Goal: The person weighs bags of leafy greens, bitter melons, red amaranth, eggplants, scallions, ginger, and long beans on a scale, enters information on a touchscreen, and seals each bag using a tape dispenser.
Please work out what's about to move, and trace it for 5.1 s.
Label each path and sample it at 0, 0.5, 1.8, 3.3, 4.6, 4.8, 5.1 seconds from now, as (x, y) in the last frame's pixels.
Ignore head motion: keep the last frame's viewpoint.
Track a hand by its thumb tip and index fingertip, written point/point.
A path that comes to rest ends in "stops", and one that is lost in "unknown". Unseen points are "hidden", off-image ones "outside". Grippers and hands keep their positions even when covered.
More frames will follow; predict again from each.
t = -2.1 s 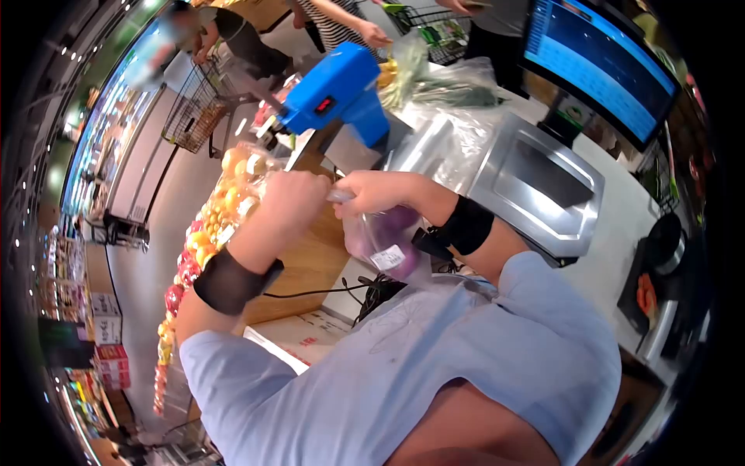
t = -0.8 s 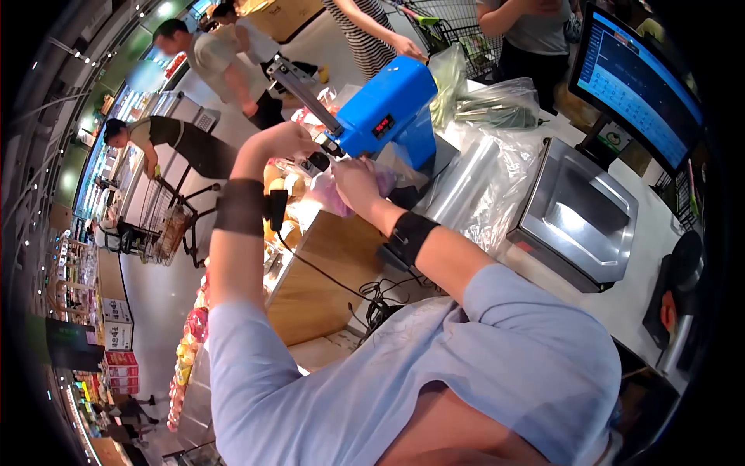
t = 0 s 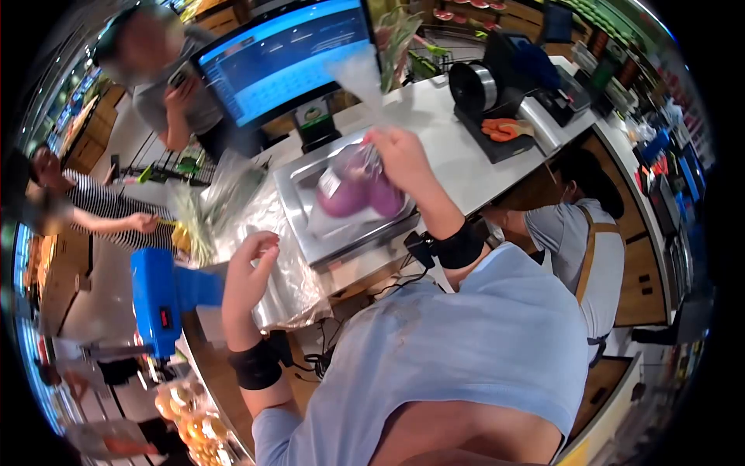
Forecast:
clear bag of red onions: (359, 189) (440, 116) (461, 125) hidden hidden hidden hidden
clear bag of long green beans: (396, 49) (396, 49) (409, 85) (355, 183) (343, 185) stops
left hand: (272, 247)/(273, 238) (340, 201)/(336, 194) (352, 171)/(347, 165) (345, 136)/(334, 139) (258, 86)/(247, 76) (276, 90)/(268, 84) (322, 114)/(315, 110)
right hand: (372, 133)/(367, 143) (456, 90)/(451, 93) (418, 92)/(416, 87) (394, 131)/(387, 135) (442, 175)/(444, 187) (444, 173)/(445, 185) (447, 157)/(445, 166)

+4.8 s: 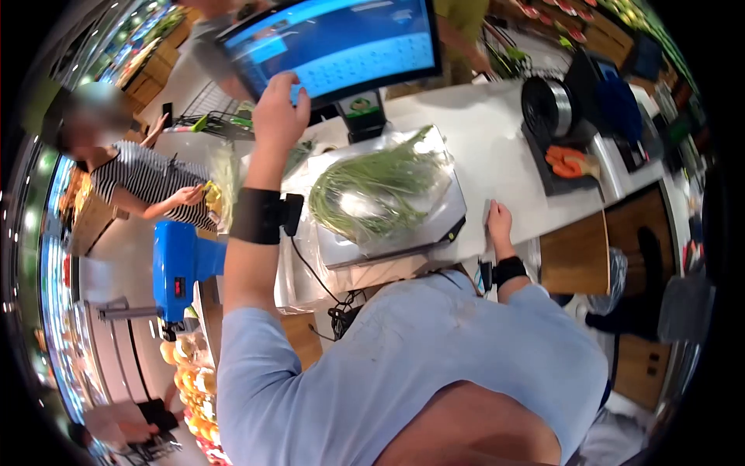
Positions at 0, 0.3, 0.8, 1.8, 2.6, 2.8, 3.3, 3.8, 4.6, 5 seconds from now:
clear bag of long green beans: (375, 192) (375, 192) (397, 183) (353, 182) (363, 238) (353, 249) (315, 196) (303, 186) (334, 211) (343, 225)
white price label: hidden hidden hidden hidden hidden hidden (468, 233) (447, 231) (389, 223) (383, 240)
left hand: (304, 88)/(296, 80) (362, 116)/(357, 108) (401, 124)/(385, 118) (252, 120)/(261, 116) (350, 188)/(352, 178) (338, 195)/(340, 186) (244, 199)/(256, 178) (270, 183)/(263, 165) (288, 199)/(322, 180) (288, 225)/(330, 208)
right hand: (492, 198)/(490, 210) (499, 183)/(494, 192) (489, 169)/(490, 171) (405, 203)/(414, 163) (330, 171)/(342, 161) (436, 145)/(421, 147) (464, 235)/(469, 223) (461, 235)/(462, 231) (382, 238)/(394, 223) (368, 257)/(396, 230)

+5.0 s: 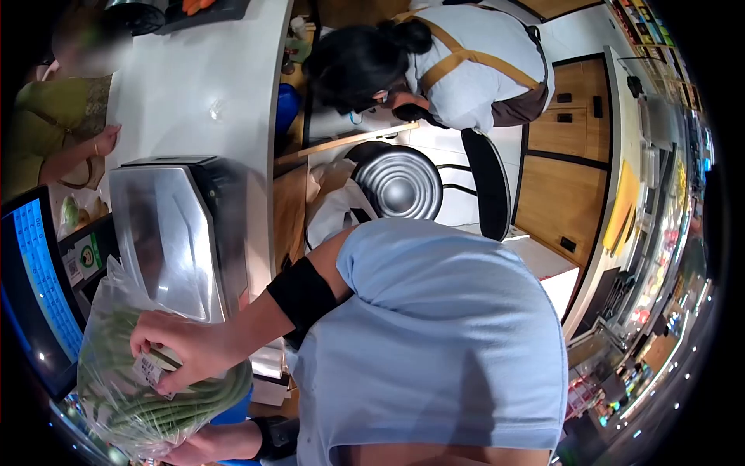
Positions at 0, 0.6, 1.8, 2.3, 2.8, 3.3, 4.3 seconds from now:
clear bag of long green beans: (154, 375) (175, 385) (261, 431) outside outside (304, 461) outside
white price label: (151, 369) (199, 390) hidden hidden hidden hidden hidden
left hand: (147, 449)/(125, 422) outside/(152, 453) outside outside outside outside outside
right hand: (170, 387)/(141, 351) (293, 233)/(293, 221) (236, 457)/(243, 459) (274, 464)/(276, 460) (306, 463)/(301, 459) (295, 465)/(287, 460) outside/(283, 462)

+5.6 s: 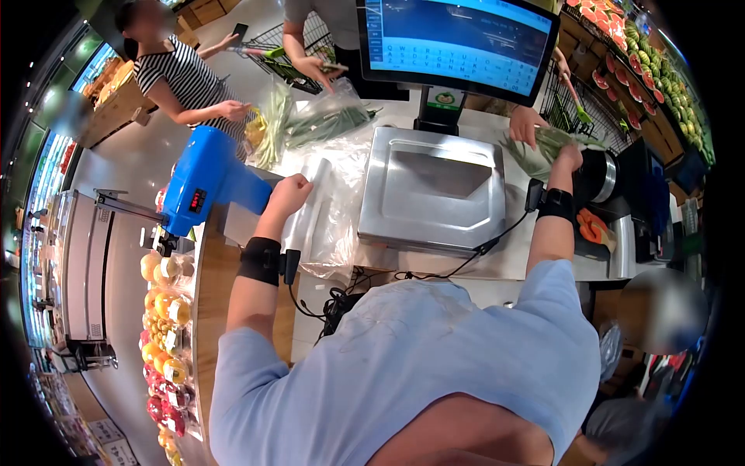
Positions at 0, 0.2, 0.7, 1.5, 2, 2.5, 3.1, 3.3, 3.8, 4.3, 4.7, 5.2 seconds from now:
clear bag of long green beans: (545, 151) (552, 151) (568, 81) hidden hidden hidden hidden hidden hidden hidden hidden hidden
clear bag of dark green cucumbers: (329, 120) (329, 120) (329, 120) (354, 130) (444, 185) (440, 185) (432, 184) (432, 184) (432, 184) (432, 184) (439, 179) (426, 115)
white price label: hidden hidden hidden hidden hidden hidden hidden hidden hidden (497, 257) (487, 251) (536, 241)
left hand: (311, 182)/(305, 184) (312, 167)/(306, 169) (324, 111)/(288, 102) (282, 106)/(293, 110) (432, 153)/(427, 159) (453, 187)/(445, 165) (417, 57)/(399, 43) (421, 53)/(405, 37) (436, 262)/(450, 248) (500, 181)/(491, 129) (480, 140)/(474, 151) (434, 78)/(453, 79)
right hand: (568, 139)/(562, 143) (576, 146)/(567, 155) (556, 162)/(551, 164) (355, 138)/(364, 125) (471, 183)/(467, 203) (478, 226)/(481, 234) (447, 233)/(450, 248) (455, 232)/(457, 246) (528, 250)/(524, 257) (496, 261)/(504, 256) (488, 254)/(492, 250) (544, 237)/(542, 234)

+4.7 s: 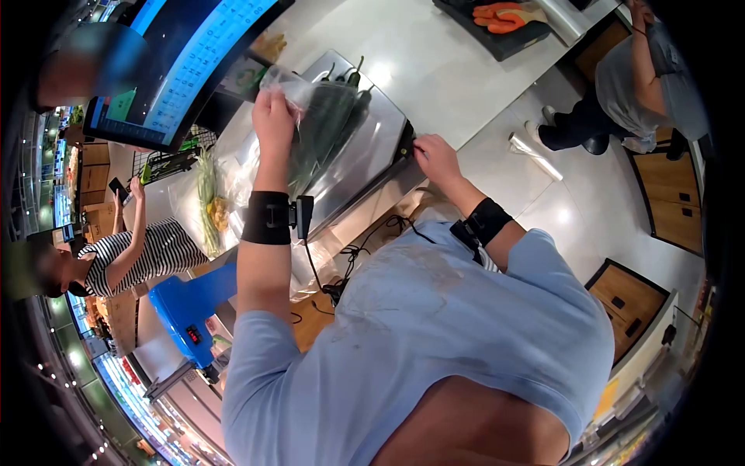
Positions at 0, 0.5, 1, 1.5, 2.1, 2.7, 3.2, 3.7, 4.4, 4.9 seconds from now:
clear bag of dark green cucumbers: (322, 126) (245, 107) (234, 118) (227, 162) (320, 267) (299, 325) (263, 369) (238, 372) (234, 370) (238, 383)
white price label: (412, 146) (428, 104) (271, 115) (250, 216) hidden hidden hidden hidden hidden hidden
left hand: (278, 86)/(286, 100) (167, 129)/(179, 106) (124, 187)/(130, 150) (114, 272)/(111, 245) (176, 291)/(176, 295) (247, 374)/(225, 366) (220, 380)/(223, 386) (200, 377)/(202, 378) stops
right hand: (416, 148)/(415, 141) (432, 92)/(428, 90) (257, 128)/(274, 87) (244, 153)/(216, 119) (221, 316)/(228, 306) (241, 374)/(254, 366) (234, 379)/(235, 370) (219, 377)/(218, 359) (223, 374)/(219, 352) (223, 381)/(228, 361)

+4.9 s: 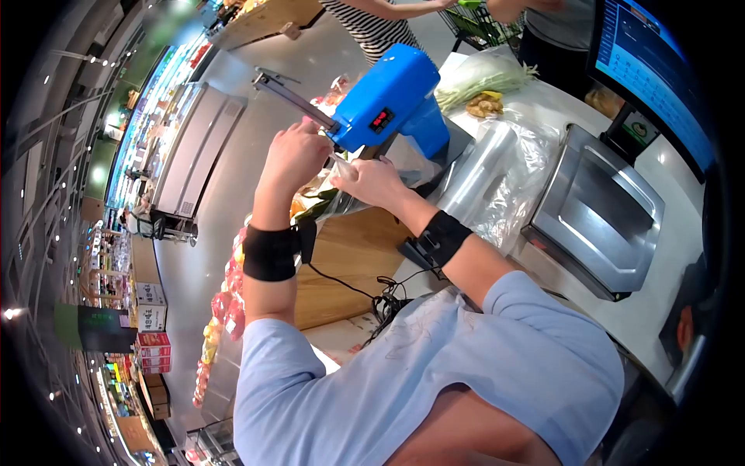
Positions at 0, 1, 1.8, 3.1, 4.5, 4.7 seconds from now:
clear bag of dark green cucumbers: (332, 196) (546, 91) (558, 37) hidden hidden hidden
yellow mesh bag of ginger: (484, 105) (484, 105) (484, 105) (539, 114) (606, 238) (606, 238)
left hand: (327, 146)/(324, 146) (540, 33)/(533, 29) (508, 24)/(499, 34) (529, 48)/(538, 60) (654, 100)/(651, 85) (648, 74)/(642, 56)
right hand: (335, 179)/(357, 174) (621, 204)/(609, 213) (620, 220)/(615, 224) (630, 224)/(621, 228) (635, 290)/(624, 303) (637, 292)/(627, 304)

